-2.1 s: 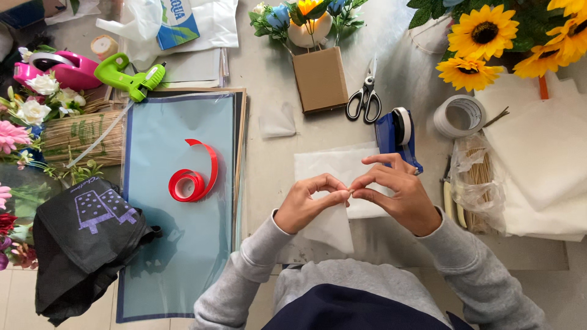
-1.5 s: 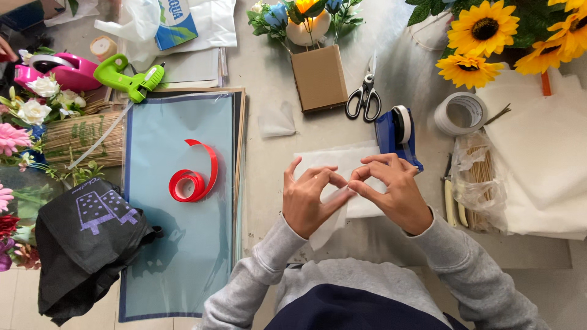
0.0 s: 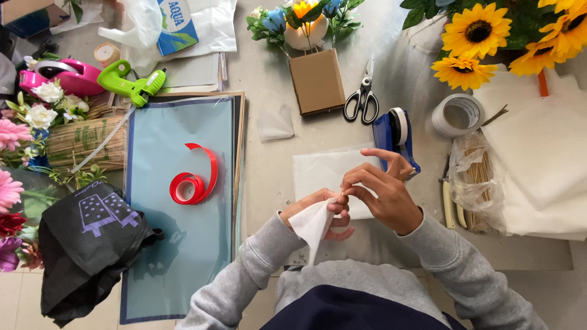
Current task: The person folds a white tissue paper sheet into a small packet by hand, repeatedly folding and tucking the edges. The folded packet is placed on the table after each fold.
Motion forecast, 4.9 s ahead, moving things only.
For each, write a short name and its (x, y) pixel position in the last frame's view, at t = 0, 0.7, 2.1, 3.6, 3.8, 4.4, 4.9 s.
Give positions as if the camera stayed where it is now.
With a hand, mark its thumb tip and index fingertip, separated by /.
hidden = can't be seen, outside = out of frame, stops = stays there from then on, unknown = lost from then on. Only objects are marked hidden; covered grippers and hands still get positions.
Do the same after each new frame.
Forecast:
white tissue paper sheet: (314, 225) (336, 222) (314, 182) (266, 129) stops
white tissue paper sheet: (332, 176) (332, 176) (332, 176) (314, 181) (318, 182) (452, 129) (295, 193)
left hand: (339, 196)/(342, 201) (345, 183)/(342, 184) (342, 194)/(337, 183) (304, 199)/(296, 200) (319, 207)/(311, 202) (327, 204)/(319, 184) (293, 192)/(311, 171)
right hand: (347, 190)/(344, 190) (352, 179)/(353, 181) (340, 176)/(333, 193) (322, 201)/(328, 204) (335, 195)/(339, 193) (519, 159)/(495, 153) (314, 238)/(305, 210)

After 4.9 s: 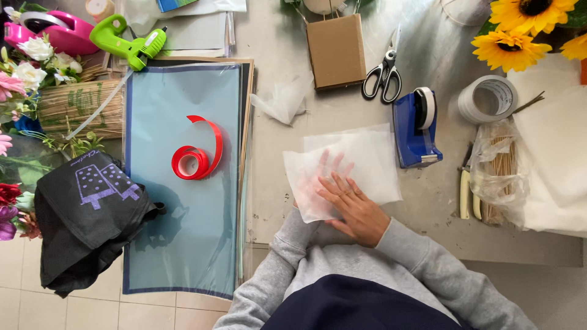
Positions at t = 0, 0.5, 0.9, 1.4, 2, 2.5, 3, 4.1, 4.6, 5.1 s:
white tissue paper sheet: (321, 181) (333, 169) (316, 172) (324, 166) (331, 158) (330, 164) (341, 175) (357, 179) (356, 199) (366, 211)
left hand: (304, 172)/(324, 149) (283, 171)/(324, 163) (326, 179)/(324, 173) (312, 170)/(314, 168) (319, 171)/(321, 167) (324, 165)/(335, 178) (296, 172)/(270, 154) (352, 183)/(344, 119) (376, 171)/(376, 189) (378, 177)/(383, 197)
right hand: (324, 221)/(318, 192) (351, 180)/(344, 175) (341, 173)/(342, 161) (359, 178)/(368, 148) (396, 174)/(398, 149) (335, 183)/(333, 183) (356, 177)/(363, 179) (376, 163)/(382, 161) (383, 170)/(389, 171) (390, 178)/(389, 177)

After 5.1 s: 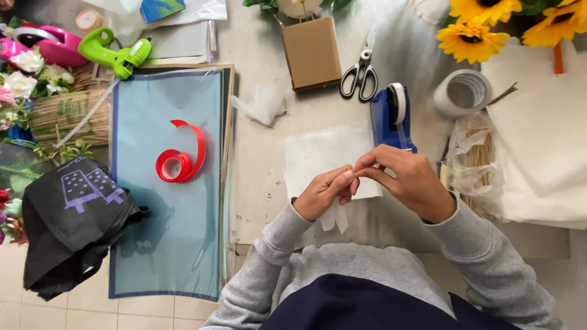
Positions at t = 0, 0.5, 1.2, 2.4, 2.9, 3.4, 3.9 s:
white tissue paper sheet: (338, 204) (342, 190) (335, 183) (307, 189) (313, 193) (317, 191) (339, 196)
left hand: (351, 171)/(357, 190) (354, 174)/(353, 177) (353, 172)/(349, 173) (306, 165)/(309, 163) (314, 166)/(317, 165) (321, 164)/(325, 163) (340, 167)/(341, 167)
right hand: (359, 170)/(358, 169) (364, 172)/(364, 164) (357, 174)/(359, 168) (407, 146)/(406, 145) (409, 160)/(416, 171) (404, 173)/(413, 171) (360, 183)/(361, 135)

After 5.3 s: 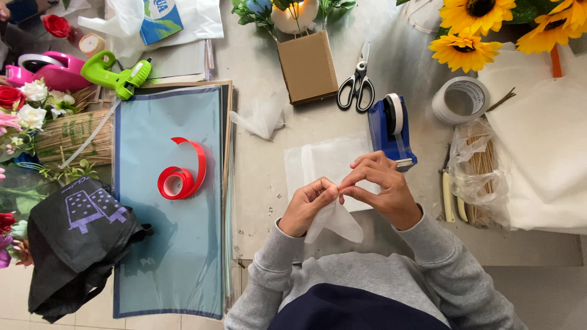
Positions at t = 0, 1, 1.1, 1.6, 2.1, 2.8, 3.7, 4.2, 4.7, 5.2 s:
white tissue paper sheet: (334, 220) (308, 236) (308, 238) (337, 210) (312, 236) (331, 231) (324, 230) (335, 198) (324, 227) (320, 203)
left hand: (337, 187)/(340, 193) (341, 211)/(346, 216) (343, 212)/(344, 220) (348, 196)/(345, 190) (342, 203)/(345, 212) (349, 201)/(348, 197) (347, 190)/(353, 193) (358, 200)/(342, 177) (341, 190)/(346, 200) (345, 200)/(354, 200)
right hand: (342, 190)/(340, 186) (344, 215)/(348, 212) (341, 214)/(349, 211) (348, 189)/(352, 191) (346, 201)/(351, 200) (351, 198)/(349, 194) (352, 188)/(351, 186) (350, 183)/(355, 182) (351, 188)/(347, 185) (354, 175)/(348, 180)

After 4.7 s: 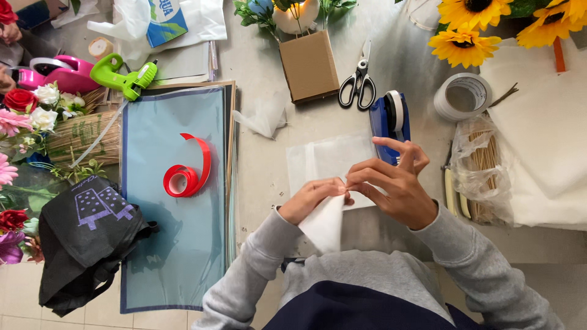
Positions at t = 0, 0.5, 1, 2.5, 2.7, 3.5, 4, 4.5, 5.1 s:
white tissue paper sheet: (325, 222) (321, 199) (314, 170) (263, 111) stops
white tissue paper sheet: (328, 165) (328, 165) (328, 165) (314, 176) (304, 180) (325, 193) (312, 197) (325, 200) (316, 190)
left hand: (343, 186)/(347, 196) (348, 198)/(357, 197) (346, 183)/(342, 166) (293, 170)/(289, 165) (308, 193)/(309, 179) (291, 184)/(326, 178) (287, 191)/(325, 180) (334, 198)/(336, 196) (308, 187)/(318, 181)
right hand: (352, 183)/(348, 180) (355, 171)/(349, 176) (353, 167)/(348, 180) (323, 204)/(317, 192) (335, 183)/(325, 172) (324, 226)/(311, 202) (316, 235)/(304, 217) (342, 184)/(330, 178) (343, 204)/(355, 166)

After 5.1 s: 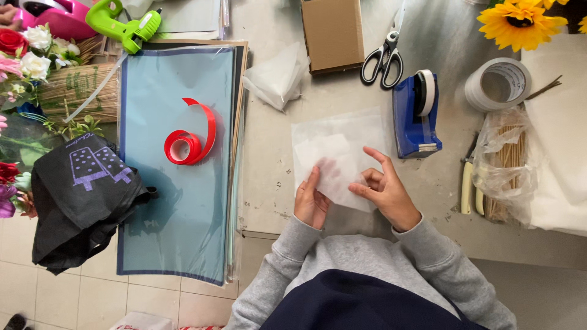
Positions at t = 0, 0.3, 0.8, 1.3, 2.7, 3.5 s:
white tissue paper sheet: (336, 171) (329, 176) (326, 177) (326, 168) (349, 174) (366, 178)
left hand: (316, 165)/(327, 160) (277, 164)/(290, 149) (326, 172)/(323, 163) (315, 162)/(320, 151) (381, 198)/(356, 138) (312, 150)/(312, 138)
right hand: (352, 187)/(369, 147) (354, 191)/(357, 163) (354, 186)/(366, 150) (358, 171)/(374, 130) (351, 183)/(362, 168) (397, 146)/(395, 146)

